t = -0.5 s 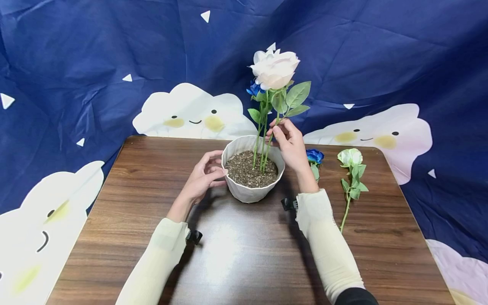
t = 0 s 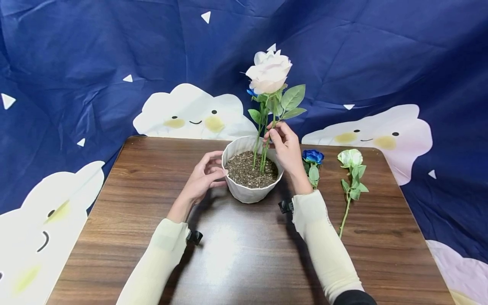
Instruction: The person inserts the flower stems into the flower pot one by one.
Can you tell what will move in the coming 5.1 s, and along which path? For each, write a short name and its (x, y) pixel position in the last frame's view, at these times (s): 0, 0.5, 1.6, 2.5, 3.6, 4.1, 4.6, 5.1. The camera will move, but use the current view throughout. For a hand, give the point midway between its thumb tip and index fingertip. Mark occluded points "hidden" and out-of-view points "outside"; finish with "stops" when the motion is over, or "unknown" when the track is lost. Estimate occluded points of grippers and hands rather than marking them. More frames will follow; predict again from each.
large blue rose: (314, 178) (314, 178) (314, 178) (314, 178) (314, 178) (319, 184) (327, 174) (338, 164)
right hand: (275, 129) (275, 130) (290, 131) (329, 149) (321, 185) (317, 191) (321, 178) (327, 169)

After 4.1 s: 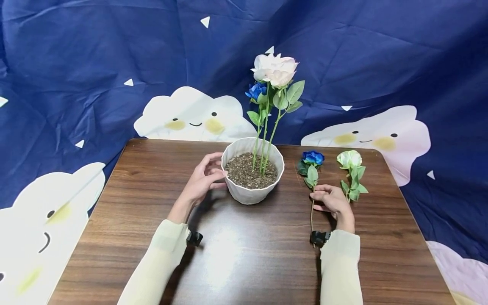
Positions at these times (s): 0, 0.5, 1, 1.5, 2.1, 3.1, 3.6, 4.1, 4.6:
large blue rose: (313, 180) (319, 170) (327, 158) (324, 146) (334, 137) (312, 113) (290, 109) (268, 113) (249, 117)
right hand: (317, 191) (321, 179) (325, 170) (327, 159) (331, 149) (310, 132) (290, 128) (273, 130) (256, 131)

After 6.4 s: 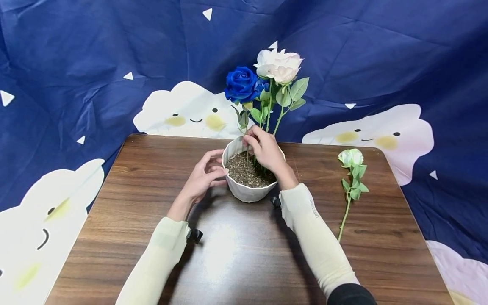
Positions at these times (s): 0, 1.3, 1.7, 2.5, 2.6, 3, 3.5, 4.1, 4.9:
large blue rose: (245, 119) (212, 122) stops
right hand: (251, 138) (248, 140) (275, 137) (326, 142) (332, 145) (351, 160) (359, 178) (350, 197) (351, 201)

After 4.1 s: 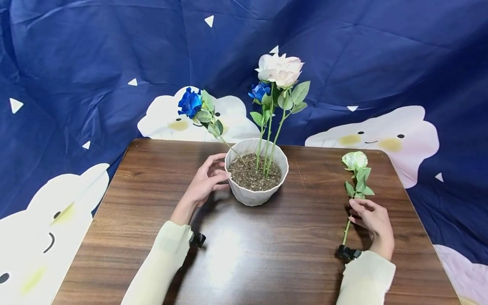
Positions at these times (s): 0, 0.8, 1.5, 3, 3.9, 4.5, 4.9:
pale green rose: (356, 191) (356, 193) (357, 174) (365, 139) (338, 116) (302, 115) (283, 115)
right hand: (354, 200) (355, 204) (353, 183) (342, 150) (315, 135) (287, 137) (276, 139)

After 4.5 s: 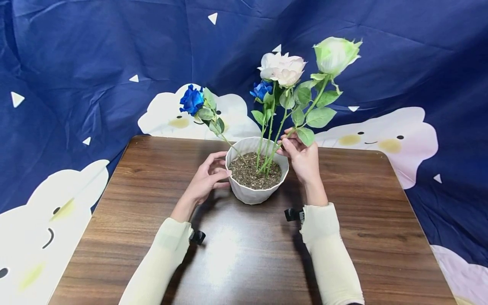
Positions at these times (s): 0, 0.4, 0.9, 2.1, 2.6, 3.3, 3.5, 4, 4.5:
pale green rose: (307, 114) (288, 114) (272, 115) (261, 117) stops
right hand: (289, 136) (277, 139) (267, 140) (260, 146) (257, 148) stops

